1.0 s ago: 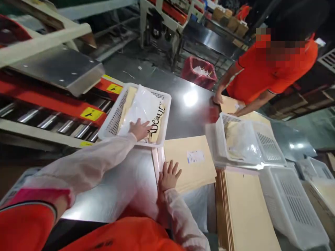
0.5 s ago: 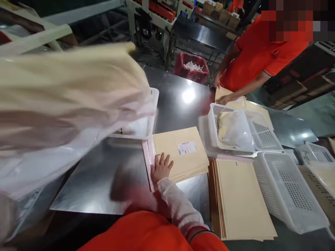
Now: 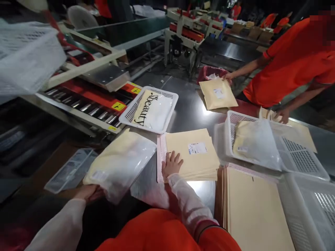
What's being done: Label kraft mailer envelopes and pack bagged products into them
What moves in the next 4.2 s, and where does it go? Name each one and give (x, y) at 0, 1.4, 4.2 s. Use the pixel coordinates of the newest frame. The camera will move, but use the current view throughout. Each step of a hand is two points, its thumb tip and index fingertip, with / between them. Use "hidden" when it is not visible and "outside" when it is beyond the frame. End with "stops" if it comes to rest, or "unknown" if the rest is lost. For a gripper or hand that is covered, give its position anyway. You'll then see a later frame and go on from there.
labeled kraft mailer envelope: (187, 153) (188, 147) (113, 189)
right hand: (163, 161)/(168, 153) (166, 149)/(172, 147) (130, 156)/(132, 150)

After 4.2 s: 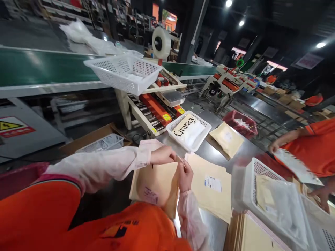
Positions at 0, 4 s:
labeled kraft mailer envelope: (155, 183) (97, 72)
cream product in clear plastic bag: (188, 130) (159, 156)
left hand: (177, 162)/(175, 162) (168, 145)/(168, 139)
right hand: (180, 163)/(178, 159) (173, 158)/(171, 163)

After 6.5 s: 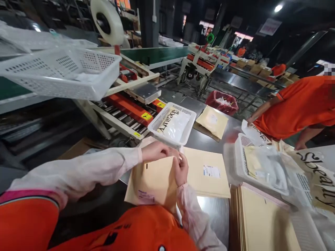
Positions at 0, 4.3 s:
labeled kraft mailer envelope: (153, 180) (135, 194)

